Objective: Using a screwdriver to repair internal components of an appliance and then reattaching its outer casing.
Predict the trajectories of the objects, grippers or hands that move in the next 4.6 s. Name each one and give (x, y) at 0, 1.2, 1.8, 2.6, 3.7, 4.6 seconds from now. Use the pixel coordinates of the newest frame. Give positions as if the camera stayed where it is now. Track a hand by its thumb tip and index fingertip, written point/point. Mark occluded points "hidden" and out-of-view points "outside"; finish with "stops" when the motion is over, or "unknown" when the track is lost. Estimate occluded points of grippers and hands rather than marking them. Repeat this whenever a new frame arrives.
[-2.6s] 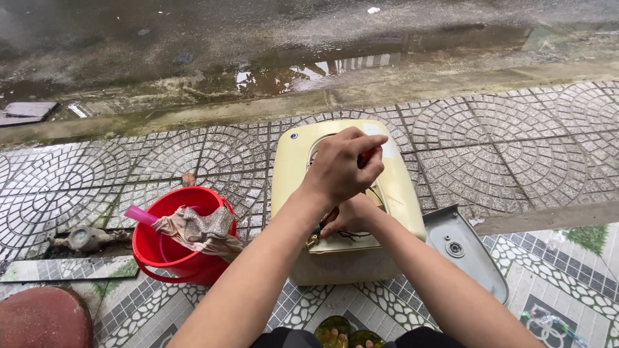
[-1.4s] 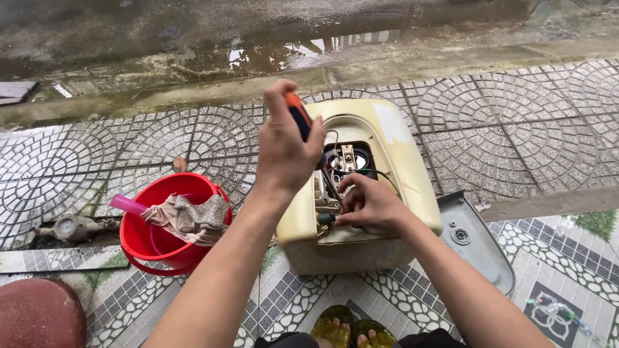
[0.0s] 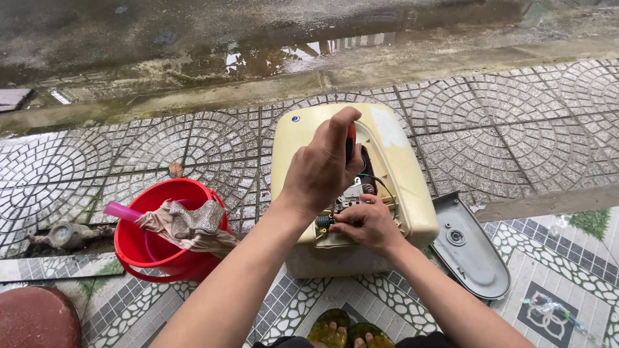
orange and black screwdriver: (349, 150) (355, 155) (357, 162) (366, 160) (335, 149) hidden
left hand: (352, 146)/(355, 113) (357, 151)/(365, 121) (361, 160)/(369, 133) (365, 154)/(378, 130) (352, 148)/(344, 119) (366, 131)/(365, 123)
right hand: (332, 227)/(334, 216) (326, 229)/(327, 218) (330, 227)/(330, 215) (330, 226)/(337, 224) (322, 227)/(322, 223) (325, 230)/(323, 232)

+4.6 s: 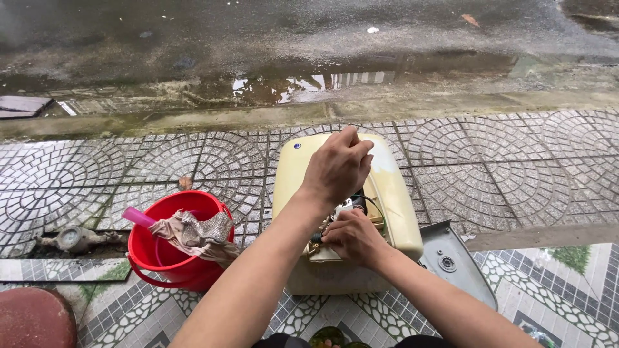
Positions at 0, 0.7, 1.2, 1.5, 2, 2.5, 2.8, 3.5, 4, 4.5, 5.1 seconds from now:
orange and black screwdriver: hidden hidden (356, 158) (355, 157) (345, 155) (329, 168) (339, 178) (346, 178) (365, 184) (364, 182) (370, 182)
left hand: (368, 158)/(367, 151) (369, 158)/(373, 148) (363, 159)/(368, 144) (364, 155)/(368, 143) (356, 153)/(359, 138) (339, 175)/(338, 135) (349, 186)/(352, 147) (351, 188)/(360, 152) (365, 199)/(383, 165) (361, 181)/(375, 154) (368, 196)/(389, 164)
right hand: (326, 244)/(324, 246) (324, 242)/(329, 247) (324, 242)/(330, 245) (322, 244)/(329, 246) (321, 242)/(329, 245) (320, 242)/(327, 243) (324, 244)/(337, 230) stops

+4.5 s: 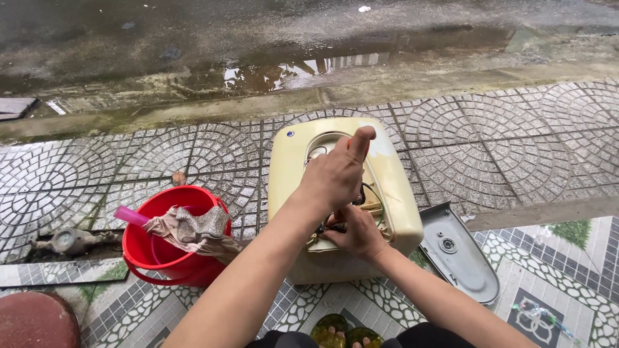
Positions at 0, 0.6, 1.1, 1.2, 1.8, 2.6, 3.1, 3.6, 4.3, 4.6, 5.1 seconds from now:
orange and black screwdriver: (362, 169) (367, 170) (359, 161) (359, 164) (366, 167) (359, 166) (370, 167) (365, 181) (352, 163) (342, 165) (340, 164)
left hand: (358, 168)/(372, 139) (366, 184)/(386, 149) (381, 176)/(377, 142) (381, 173)/(384, 141) (390, 169)/(395, 154) (384, 161)/(390, 150) (393, 165)/(396, 153) (378, 151)/(385, 147) (374, 156)/(375, 144) (364, 146)/(377, 143) (365, 148)/(374, 143)
right hand: (324, 233)/(337, 220) (325, 236)/(334, 219) (324, 216)/(319, 203) (323, 216)/(319, 212) (321, 221)/(322, 213) (342, 194)/(348, 178) (349, 185)/(364, 173) (338, 193)/(352, 177) (335, 191)/(347, 174) (328, 199)/(337, 180) (336, 196)/(339, 172)

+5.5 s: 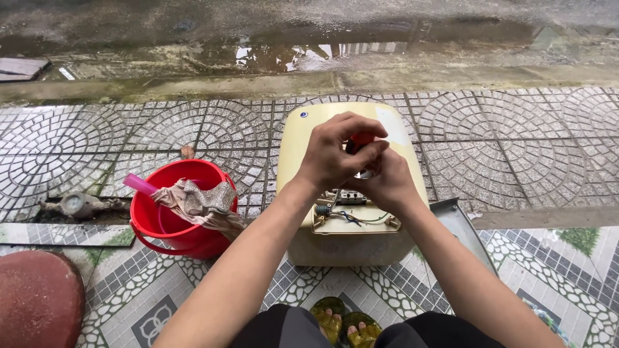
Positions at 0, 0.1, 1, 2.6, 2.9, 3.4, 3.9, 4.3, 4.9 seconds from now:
orange and black screwdriver: (356, 145) (352, 147) (305, 122) (330, 165) (295, 185) (319, 169) (291, 179) (285, 154) (293, 156)
beige cover panel with grey inside: (458, 230) (458, 230) (458, 230) (458, 241) (508, 203) (496, 167) (396, 198) (374, 188) (369, 189)
silver combination wrench: hidden hidden hidden hidden (310, 135) (356, 108) (305, 124) (299, 139) (304, 141)
left hand: (383, 143)/(384, 130) (381, 139)/(384, 128) (316, 116)/(309, 91) (329, 177)/(320, 176) (317, 151)/(313, 149) (364, 129)/(349, 133) (317, 148)/(304, 145) (298, 164)/(294, 160) (302, 163)/(297, 160)
right hand: (340, 179)/(355, 153) (340, 188)/(346, 154) (340, 214)/(338, 208) (483, 272)/(480, 278) (520, 248)/(513, 246) (526, 229)/(518, 211) (440, 254)/(433, 234) (423, 211)/(436, 182) (338, 157)/(336, 163)

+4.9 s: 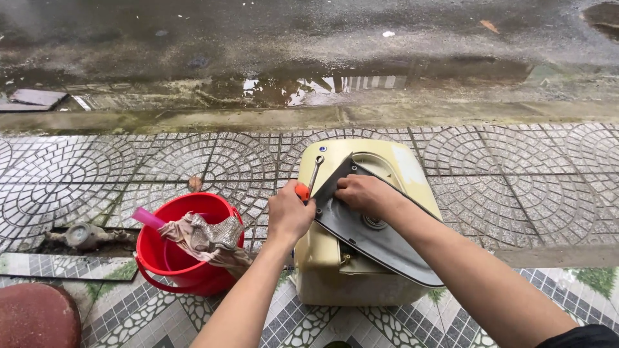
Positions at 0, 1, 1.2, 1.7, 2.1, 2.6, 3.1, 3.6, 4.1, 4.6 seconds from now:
orange and black screwdriver: (302, 194) (313, 265) (300, 265) (303, 263) (306, 264) (300, 263) (317, 243) (312, 248) (333, 214) (303, 242)
beige cover panel with grey inside: (379, 230) (398, 231) (386, 221) (380, 215) (381, 217) (381, 213) (378, 208) stops
silver combination wrench: (313, 180) outside (380, 311) (372, 274) (374, 275) (369, 262) (372, 228) (374, 241) (386, 206) (387, 214)
left hand: (311, 201)/(306, 198) (370, 313)/(350, 317) (358, 294)/(354, 291) (352, 276)/(352, 248) (353, 267)/(350, 248) (344, 265)/(348, 259) (358, 246)/(360, 235) (361, 246)/(358, 240) (363, 217)/(368, 208) (365, 256)/(364, 242)
right hand: (346, 194)/(344, 199) (433, 201)/(421, 192) (411, 216)/(400, 210) (401, 205)/(390, 199) (399, 233)/(381, 223) (420, 148)/(408, 143) (402, 188)/(394, 183) (405, 198)/(401, 193) stops

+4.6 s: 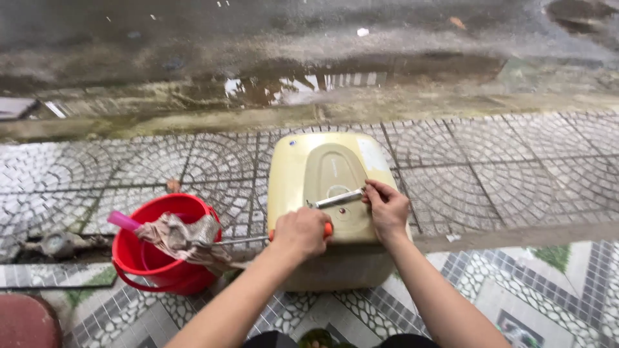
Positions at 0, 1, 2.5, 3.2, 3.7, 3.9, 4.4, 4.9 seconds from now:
orange and black screwdriver: (276, 235) (271, 251) (320, 171) (291, 177) (270, 250) (272, 257) (291, 233) (293, 211)
left hand: (333, 244)/(332, 232) (325, 261)/(326, 230) (352, 181)/(335, 163) (334, 172)/(327, 160) (330, 247)/(329, 241) (330, 248)/(326, 244) (324, 223)/(329, 214) (308, 220)/(309, 211)
right hand: (369, 188)/(369, 182) (377, 197)/(378, 191) (361, 223)/(355, 216) (343, 211)/(338, 207) (355, 204)/(350, 203) (361, 192)/(359, 186) (338, 211)/(339, 202) (331, 232)/(335, 220)

